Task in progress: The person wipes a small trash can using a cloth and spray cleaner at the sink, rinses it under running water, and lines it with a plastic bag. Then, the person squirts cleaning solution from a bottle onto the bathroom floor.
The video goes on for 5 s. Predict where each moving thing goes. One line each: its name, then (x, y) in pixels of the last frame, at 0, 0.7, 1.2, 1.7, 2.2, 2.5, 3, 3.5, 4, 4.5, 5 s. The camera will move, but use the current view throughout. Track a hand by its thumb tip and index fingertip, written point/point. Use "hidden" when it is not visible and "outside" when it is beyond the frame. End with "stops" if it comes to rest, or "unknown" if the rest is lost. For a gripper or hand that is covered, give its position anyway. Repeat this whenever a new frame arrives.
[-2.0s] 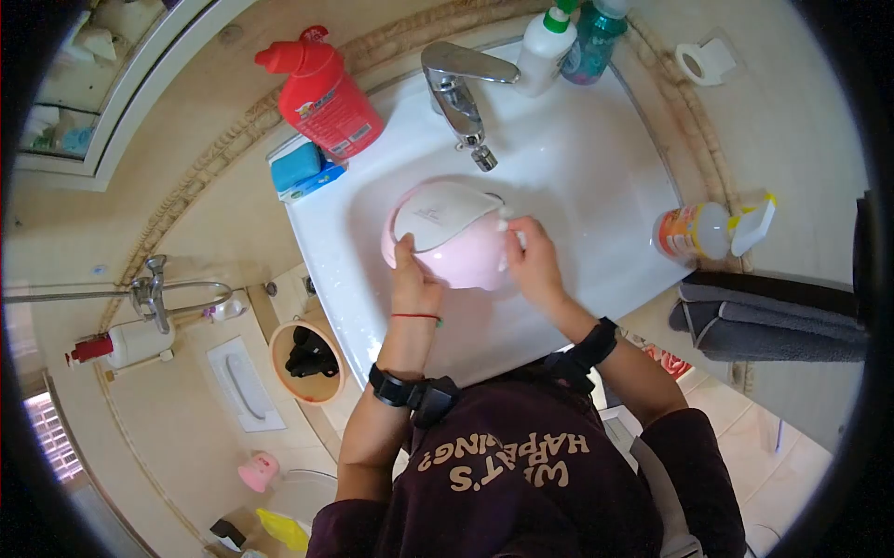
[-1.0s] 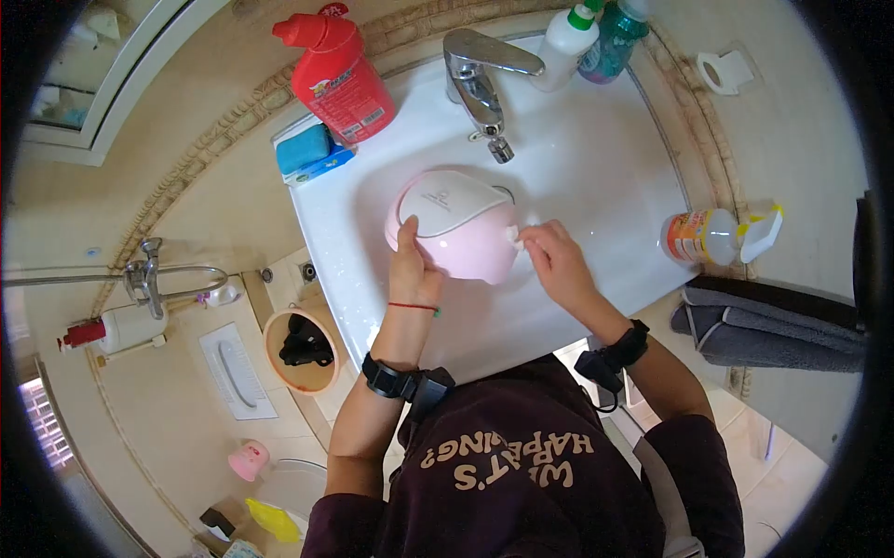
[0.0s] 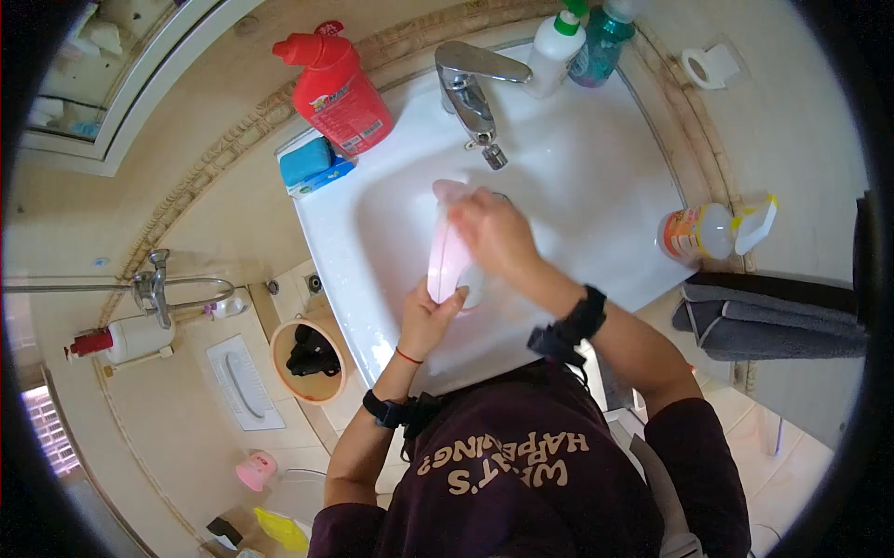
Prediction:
pink and white trash can lid: (451, 251) (439, 280) (424, 286) (439, 301) (455, 236) (448, 291) (452, 284) (468, 282) (477, 266) (475, 261) (464, 275)
small white cloth: (453, 204) (441, 215) (432, 218) (411, 256) (414, 247) (419, 218) (430, 205) (417, 228) (452, 209) (480, 194) (457, 220)
left hand: (465, 293)/(455, 277) (446, 309)/(434, 273) (401, 277)/(402, 271) (415, 274)/(415, 276) (418, 263)/(418, 263) (401, 267)/(410, 275) (408, 249)/(414, 263) (404, 234)/(418, 248) (416, 225)/(426, 240) (408, 236)/(421, 245) (431, 216)/(425, 235)
right hand: (455, 227)/(454, 218) (454, 230)/(449, 222) (440, 239)/(441, 231) (433, 261)/(435, 256) (426, 266)/(429, 260) (424, 230)/(426, 220) (437, 209)/(440, 209) (434, 234)/(435, 235) (448, 213)/(455, 211) (483, 196)/(483, 194) (457, 222)/(459, 214)

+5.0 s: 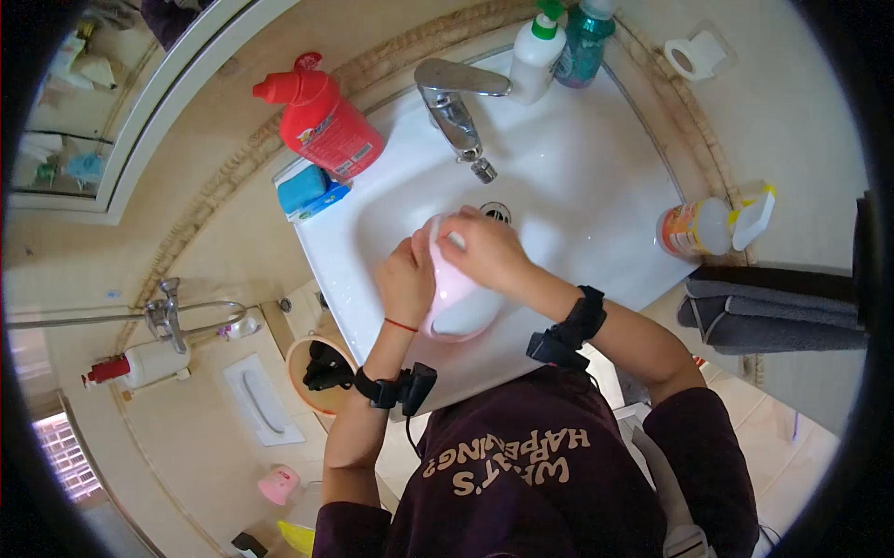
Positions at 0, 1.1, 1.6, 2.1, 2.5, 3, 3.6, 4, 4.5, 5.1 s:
pink and white trash can lid: (461, 290) (447, 265) (431, 268) (449, 245) (471, 246) (484, 237) (484, 231) (485, 226) (493, 235) (483, 225)
small white cloth: (450, 237) (495, 223) (431, 272) (530, 222) (528, 210) (509, 209) (493, 207) (460, 244) (486, 222) (514, 198)
left hand: (424, 235)/(421, 253) (380, 251)/(403, 246) (425, 296)/(424, 280) (489, 302)/(488, 279) (477, 299)/(451, 251) (453, 264)/(450, 264) (448, 265)/(453, 266) (448, 265)/(451, 265) (451, 267)/(450, 266) (437, 250)/(428, 241)
right hand: (450, 240)/(452, 231) (490, 224)/(494, 235) (440, 292)/(436, 273) (536, 201)/(527, 217) (528, 212)/(528, 196) (496, 218)/(496, 214) (494, 224)/(498, 221) (465, 244)/(458, 238) (505, 243)/(504, 241) (508, 218)/(508, 218)

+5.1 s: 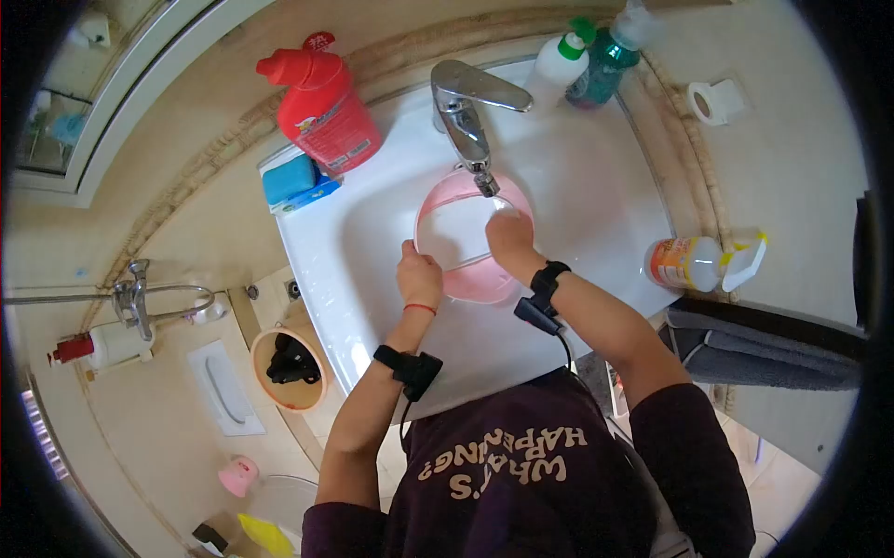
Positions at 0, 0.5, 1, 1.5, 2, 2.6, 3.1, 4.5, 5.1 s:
pink and white trash can lid: (474, 236) (472, 237) (488, 244) (497, 245) (497, 245) (497, 245) (485, 249) (504, 229) (493, 239)
small white cloth: (506, 211) (494, 208) (521, 223) (521, 223) (521, 223) (521, 223) (509, 219) hidden hidden
left hand: (424, 258)/(416, 247) (421, 255)/(417, 248) (433, 250)/(405, 237) (472, 192)/(487, 195) (485, 193)/(490, 201) (459, 187)/(465, 187) (446, 263)/(442, 256) (451, 253)/(447, 242) (441, 245)/(441, 240)
right hand: (498, 231)/(497, 230) (491, 234)/(490, 231) (536, 149)/(550, 120) (490, 76)/(483, 81) (480, 70)/(473, 67) (509, 69)/(497, 91) (494, 235)/(496, 234) (452, 217)/(453, 217) (477, 214)/(476, 206)

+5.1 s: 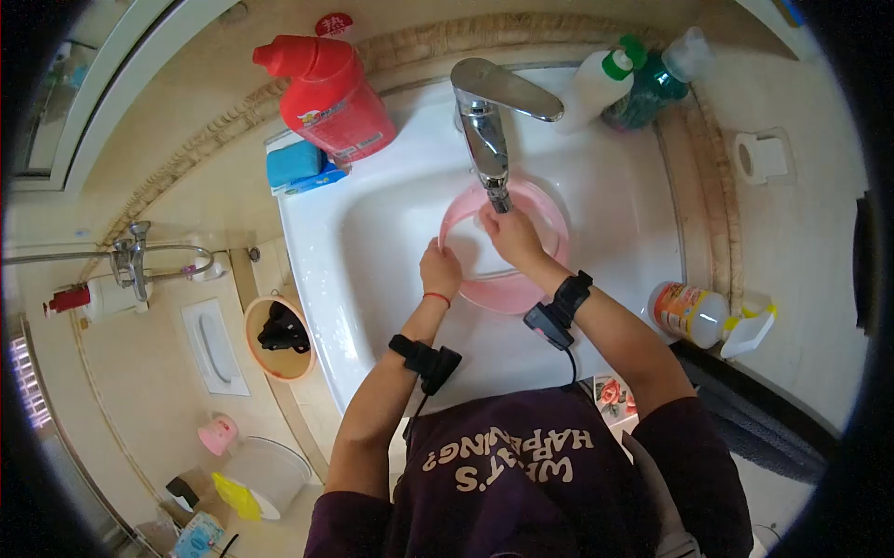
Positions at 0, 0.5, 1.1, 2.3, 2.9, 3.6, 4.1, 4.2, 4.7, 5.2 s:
pink and white trash can lid: (500, 248) (501, 246) (501, 252) (503, 259) (503, 259) (494, 252) (472, 244) (470, 248) (455, 271) (500, 218)
small white cloth: hidden hidden hidden (535, 164) (529, 160) (575, 228) (540, 261) (527, 260) (532, 275) (572, 264)
chrome sink faucet lever: (508, 89) (508, 89) (508, 89) (480, 89) stops
left hand: (445, 248)/(446, 241) (442, 246)/(443, 232) (448, 247)/(444, 226) (481, 188)/(499, 192) (487, 186)/(498, 203) (449, 248)/(440, 240) (420, 247)/(420, 221) (420, 256)/(421, 232) (410, 294)/(418, 269) (459, 240)/(446, 214)
right hand: (487, 221)/(488, 213) (524, 255)/(521, 251) (511, 238)/(512, 233) (520, 98)/(519, 128) (516, 90)/(501, 118) (569, 201)/(562, 201) (550, 213)/(523, 237) (539, 208)/(511, 237) (532, 225)/(514, 257) (568, 233)/(561, 235)

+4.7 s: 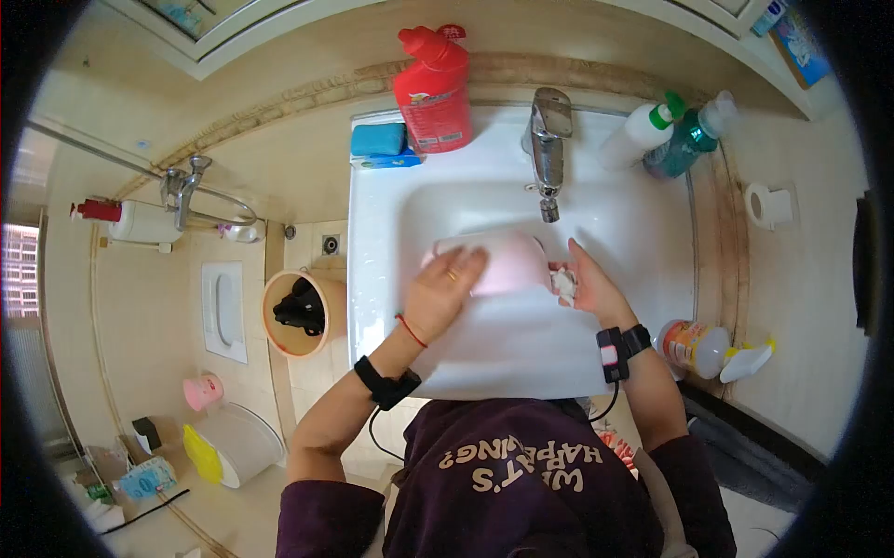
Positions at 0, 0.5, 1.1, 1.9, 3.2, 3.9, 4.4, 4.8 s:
pink and white trash can lid: (499, 264) (544, 230) (541, 238) (451, 315) (135, 347) (233, 247) (268, 242) (233, 242)
small white cloth: (563, 283) (597, 285) (603, 278) hidden (208, 223) (160, 208) (165, 213) (226, 235)
chrome sink faucet lever: (553, 113) (553, 113) (553, 113) (544, 115) (436, 136) stops
left hand: (459, 270)/(474, 247) (508, 237)/(504, 210) (534, 224)/(536, 223) (455, 341)/(453, 297) (128, 349)/(132, 345) (228, 233)/(237, 232) (264, 230)/(266, 225) (234, 242)/(239, 236)
right hand: (570, 241)/(549, 267) (597, 258)/(591, 259) (600, 267)/(599, 262) (554, 153)/(550, 126) (192, 201)/(201, 211) (155, 189)/(159, 199) (160, 189)/(163, 204) (220, 235)/(225, 233)

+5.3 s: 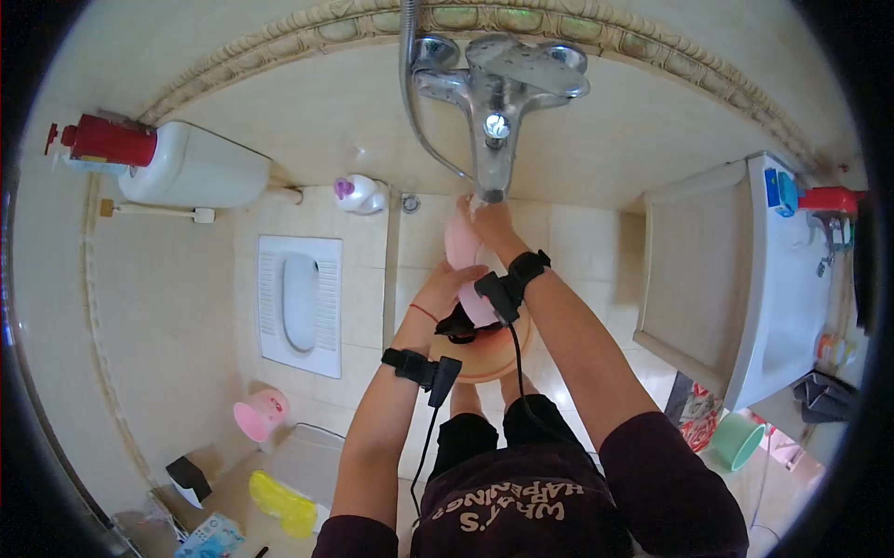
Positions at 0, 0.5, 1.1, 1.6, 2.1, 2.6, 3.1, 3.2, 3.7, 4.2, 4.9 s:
pink and white trash can lid: (468, 254) (470, 233) (463, 223) (417, 226) (408, 232) (475, 240) (477, 226) (484, 220) (519, 213) (449, 222) (502, 215)
small white cloth: (475, 206) (515, 220) (500, 263) (461, 236) (463, 216) (517, 284) (514, 276) (523, 271) (538, 261) (487, 222) hidden
left hand: (479, 271)/(481, 259) (461, 212)/(463, 206) (420, 217)/(433, 204) (375, 239)/(381, 229) (433, 253)/(424, 236) (488, 296)/(488, 286) (498, 221)/(484, 233) (518, 238)/(491, 247) (501, 236)/(505, 227) (459, 252)/(463, 244) (505, 220)/(492, 210)
right hand: (460, 202)/(465, 197) (509, 217)/(514, 213) (515, 246)/(500, 249) (460, 221)/(461, 218) (461, 210)/(459, 211) (511, 265)/(512, 276) (511, 256)/(507, 266) (517, 246)/(512, 258) (542, 225)/(531, 243) (492, 197)/(483, 205) (594, 91)/(589, 46)

